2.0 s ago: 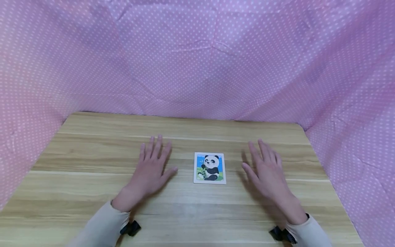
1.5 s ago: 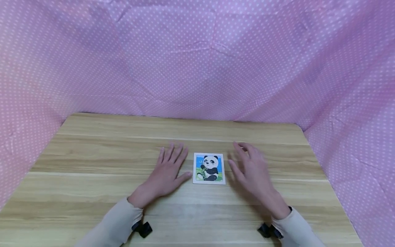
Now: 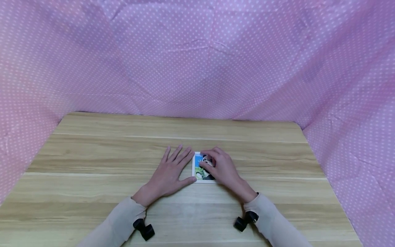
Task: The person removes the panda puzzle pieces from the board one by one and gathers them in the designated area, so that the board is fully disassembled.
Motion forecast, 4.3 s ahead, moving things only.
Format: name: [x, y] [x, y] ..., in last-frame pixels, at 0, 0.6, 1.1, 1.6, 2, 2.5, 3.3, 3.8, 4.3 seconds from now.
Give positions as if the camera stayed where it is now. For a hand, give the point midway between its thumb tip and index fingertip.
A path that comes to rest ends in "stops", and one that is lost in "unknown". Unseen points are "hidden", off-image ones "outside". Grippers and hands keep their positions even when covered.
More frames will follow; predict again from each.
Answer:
blue sky corner puzzle piece: [199, 159] [199, 159] [199, 159] [199, 159] [199, 159] [200, 159] [200, 156] [205, 154] [219, 153]
right hand: [198, 160] [198, 161] [198, 161] [199, 160] [199, 159] [199, 159] [201, 158] [206, 156] [221, 155]

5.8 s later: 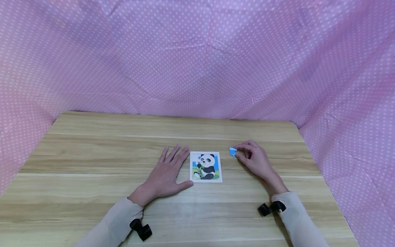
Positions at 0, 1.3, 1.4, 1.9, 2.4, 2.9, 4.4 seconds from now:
right hand: [235, 152] [235, 149] [236, 148] [234, 148] [225, 152] [211, 157] [196, 169]

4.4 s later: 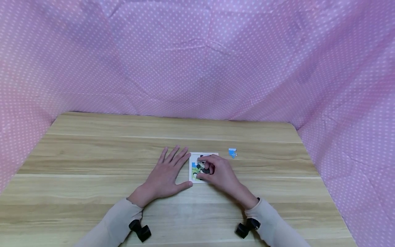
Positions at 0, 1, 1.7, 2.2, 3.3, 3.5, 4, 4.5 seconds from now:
puzzle piece with panda paw and sky: [197, 167] [197, 167] [197, 166] [197, 166] [197, 165] [197, 164] [203, 163] [216, 163]
right hand: [195, 170] [195, 171] [197, 169] [199, 167] [199, 165] [199, 165] [206, 163] [219, 164]

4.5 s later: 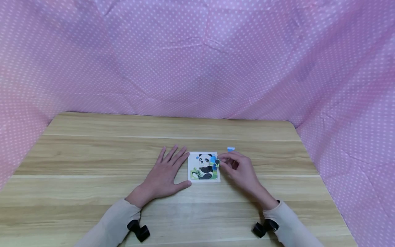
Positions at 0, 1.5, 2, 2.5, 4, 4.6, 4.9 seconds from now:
puzzle piece with panda paw and sky: [215, 163] [234, 164] [234, 164] [234, 163] hidden hidden [235, 164]
right hand: [218, 163] [237, 163] [236, 163] [235, 164] [221, 168] [208, 168] [203, 169]

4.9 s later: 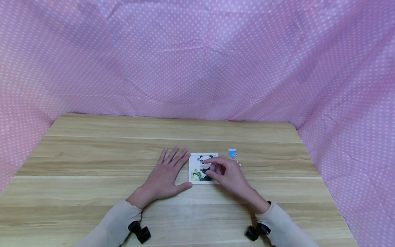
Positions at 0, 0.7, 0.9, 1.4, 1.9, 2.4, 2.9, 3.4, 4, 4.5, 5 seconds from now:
green corner puzzle piece with panda foot: [196, 176] [196, 176] [196, 176] [196, 176] [196, 176] [196, 176] [196, 176] [196, 175] [196, 175] [199, 173] [208, 172]
right hand: [203, 170] [199, 172] [199, 172] [197, 173] [196, 174] [198, 174] [195, 177] [196, 174] [197, 173] [199, 171] [209, 169]

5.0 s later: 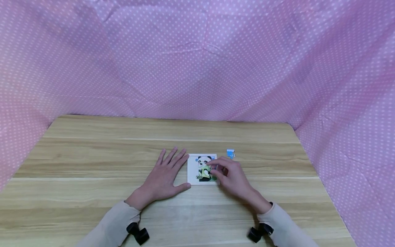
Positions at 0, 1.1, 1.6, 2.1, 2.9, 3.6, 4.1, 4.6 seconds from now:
green corner puzzle piece with panda foot: [207, 172] [231, 178] [235, 179] [235, 178] [235, 178] [234, 179] hidden hidden
right hand: [207, 170] [232, 175] [235, 178] [235, 182] [235, 181] [232, 177] [220, 172] [211, 167]

